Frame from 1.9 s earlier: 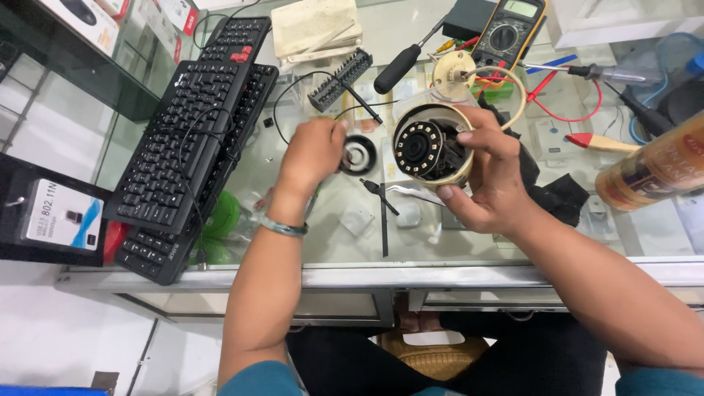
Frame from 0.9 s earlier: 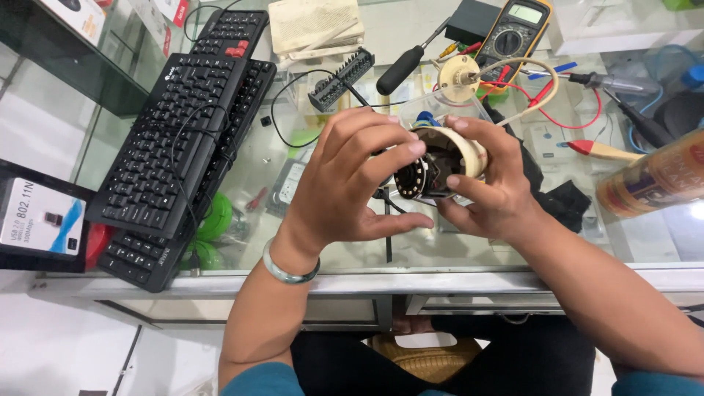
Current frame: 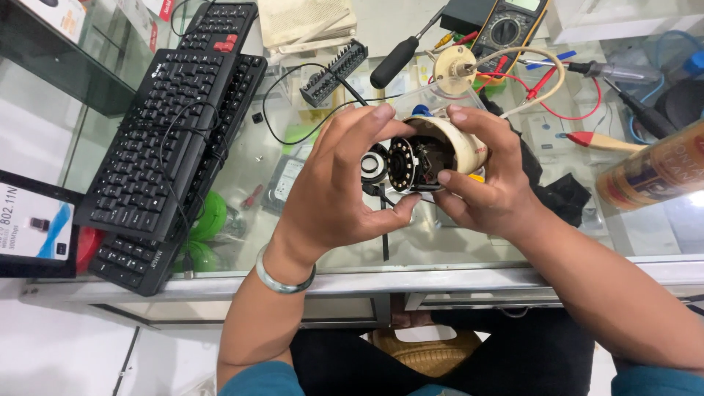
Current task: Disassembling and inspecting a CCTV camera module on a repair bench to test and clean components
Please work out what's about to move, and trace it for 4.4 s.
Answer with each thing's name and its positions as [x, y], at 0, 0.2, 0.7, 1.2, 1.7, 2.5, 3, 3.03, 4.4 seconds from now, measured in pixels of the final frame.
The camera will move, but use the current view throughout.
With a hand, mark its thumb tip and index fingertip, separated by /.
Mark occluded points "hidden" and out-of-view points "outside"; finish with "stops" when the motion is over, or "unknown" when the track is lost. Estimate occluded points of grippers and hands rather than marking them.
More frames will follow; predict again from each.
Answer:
cream CCTV camera housing: [449, 152] [447, 152] [447, 156] [444, 161] [444, 162] [447, 162] [447, 168] [447, 169] [441, 175]
black camera module with LED ring: [407, 164] [402, 165] [404, 171] [402, 171] [401, 173] [408, 175] [410, 187] [413, 190] [425, 188]
left hand: [421, 188]/[387, 120] [417, 186]/[375, 109] [412, 192]/[378, 120] [409, 181]/[377, 120] [409, 191]/[399, 129] [412, 194]/[402, 134] [398, 187]/[425, 157] [398, 187]/[427, 159] [433, 205]/[431, 170]
right hand: [443, 183]/[444, 176] [441, 182]/[438, 177] [430, 187]/[487, 137] [431, 195]/[479, 139] [433, 198]/[474, 140] [434, 193]/[478, 143] [436, 192]/[478, 157] [437, 192]/[478, 157] [435, 202]/[449, 141]

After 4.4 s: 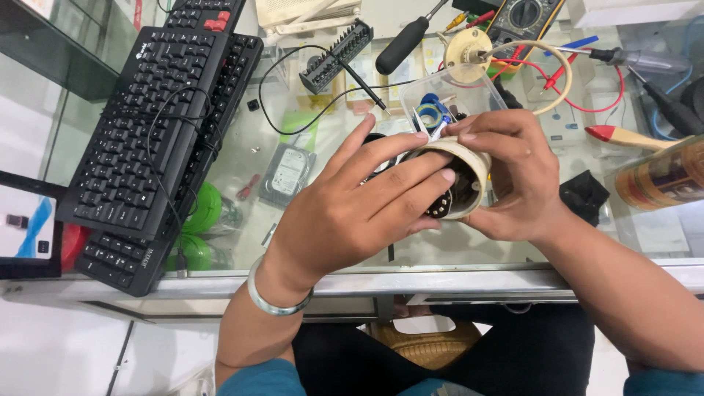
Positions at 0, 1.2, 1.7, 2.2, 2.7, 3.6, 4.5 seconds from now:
cream CCTV camera housing: [455, 179] [473, 168] [455, 156] [463, 152] [461, 146] [439, 148] [447, 146]
black camera module with LED ring: [438, 192] [455, 177] [441, 167] [460, 173] [458, 174] [460, 167] [467, 160]
left hand: [447, 213]/[447, 175] [461, 243]/[456, 168] [456, 216]/[433, 110] [461, 199]/[462, 129] [456, 194]/[458, 123] [451, 192]/[440, 120] [455, 187]/[443, 144]
right hand: [447, 207]/[466, 141] [464, 194]/[475, 124] [455, 228]/[520, 117] [495, 153]/[488, 156] [484, 162]/[489, 158] [487, 155]/[488, 157] [495, 143]/[493, 147]

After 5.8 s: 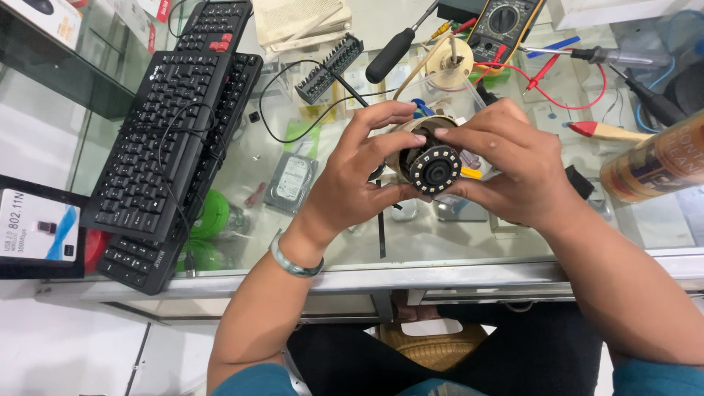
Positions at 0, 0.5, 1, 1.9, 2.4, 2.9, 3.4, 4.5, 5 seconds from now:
cream CCTV camera housing: [420, 150] [419, 152] [417, 155] [420, 160] [422, 160] [425, 164] [426, 164] [430, 167] [430, 169]
black camera module with LED ring: [436, 169] [439, 167] [449, 166] [442, 177] [440, 177] [439, 185] [437, 189] [429, 177] [431, 178]
left hand: [425, 192]/[423, 139] [429, 201]/[421, 137] [430, 199]/[424, 135] [428, 203]/[416, 137] [429, 202]/[421, 145] [429, 209]/[420, 147] [428, 210]/[423, 152] [423, 212]/[416, 138] [422, 214]/[415, 139]
right hand: [439, 190]/[441, 131] [429, 185]/[443, 133] [444, 178]/[448, 131] [444, 188]/[444, 147] [441, 182]/[446, 148] [440, 191]/[449, 152] [440, 197]/[453, 167] [431, 201]/[436, 148] [433, 203]/[438, 149]

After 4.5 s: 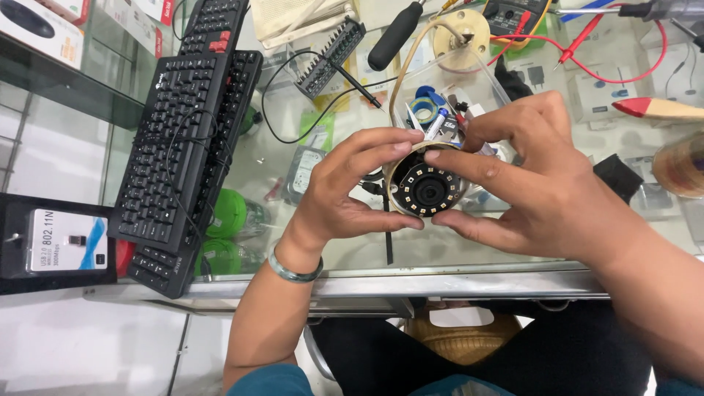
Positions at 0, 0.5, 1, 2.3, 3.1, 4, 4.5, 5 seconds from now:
cream CCTV camera housing: [427, 179] [426, 182] [422, 179] [414, 185] stops
black camera module with LED ring: [428, 189] [428, 192] [435, 186] [442, 183] [447, 184] [451, 180] [452, 187] [455, 185]
left hand: [423, 227]/[407, 149] [421, 230]/[404, 151] [425, 231]/[405, 149] [438, 241]/[411, 148] [441, 241]/[415, 148] [440, 240]/[417, 150] [443, 242]/[422, 151] [446, 237]/[424, 147]
right hand: [432, 215]/[433, 156] [433, 218]/[434, 159] [439, 215]/[445, 152] [452, 242]/[447, 144] [460, 239]/[451, 145] [458, 210]/[448, 147] [473, 204]/[441, 163] [458, 241]/[458, 147]

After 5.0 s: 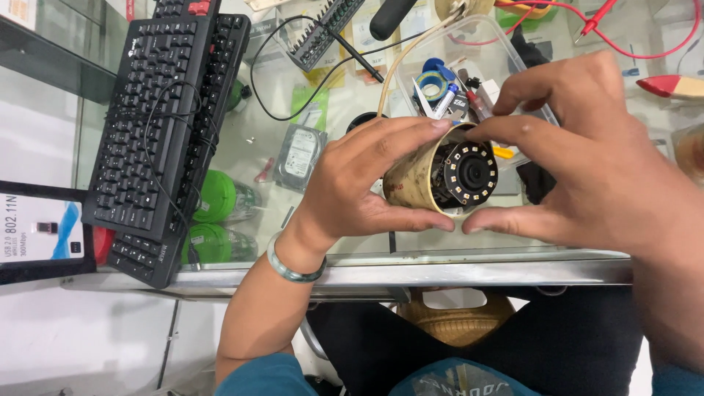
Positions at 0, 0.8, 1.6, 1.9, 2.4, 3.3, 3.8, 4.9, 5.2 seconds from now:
cream CCTV camera housing: [428, 174] [425, 178] [425, 179] [425, 179] [423, 169] [425, 158] [422, 156] [435, 161] [436, 164]
black camera module with LED ring: [470, 173] [465, 180] [466, 182] [464, 182] [456, 177] [455, 163] [456, 163] [465, 168] [469, 173]
left hand: [459, 230]/[439, 130] [461, 228]/[443, 134] [464, 231]/[445, 142] [464, 227]/[445, 142] [458, 216]/[439, 140] [451, 207]/[411, 155] [454, 205]/[413, 145] [457, 202]/[438, 145] [456, 210]/[441, 152]
right hand: [471, 234]/[474, 130] [479, 212]/[454, 147] [478, 208]/[458, 152] [478, 208]/[457, 160] [471, 188]/[450, 158] [465, 174]/[447, 150] [459, 175]/[447, 147] [460, 181]/[465, 138] [457, 186]/[469, 140]

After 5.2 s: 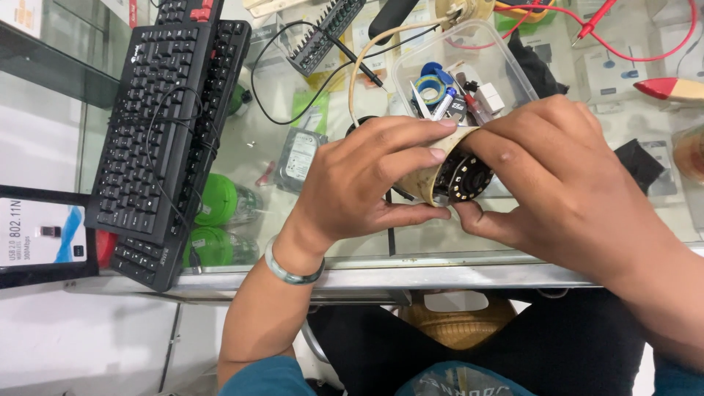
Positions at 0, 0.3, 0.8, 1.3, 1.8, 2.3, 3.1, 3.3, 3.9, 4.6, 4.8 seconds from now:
cream CCTV camera housing: [433, 167] [434, 165] [433, 170] [422, 177] [405, 170] [391, 167] [389, 174] stops
black camera module with LED ring: [466, 176] [460, 173] [465, 177] [469, 179] [458, 161] [440, 159] [437, 172] [434, 172] [428, 171] stops
left hand: [454, 213]/[438, 155] [456, 211]/[440, 158] [451, 219]/[436, 153] [452, 216]/[453, 135] [446, 223]/[440, 137] [433, 186]/[426, 135] [440, 197]/[427, 151] [438, 199]/[425, 153] [427, 208]/[412, 157] [427, 205]/[414, 143] [425, 200]/[414, 145]
right hand: [455, 189]/[466, 143] [453, 190]/[462, 146] [458, 204]/[461, 145] [455, 192]/[462, 138] [462, 176]/[451, 131] [443, 180]/[442, 129] [449, 193]/[438, 150] [448, 190]/[439, 151] [434, 204]/[442, 143] [441, 201]/[451, 131] [444, 198]/[451, 132]

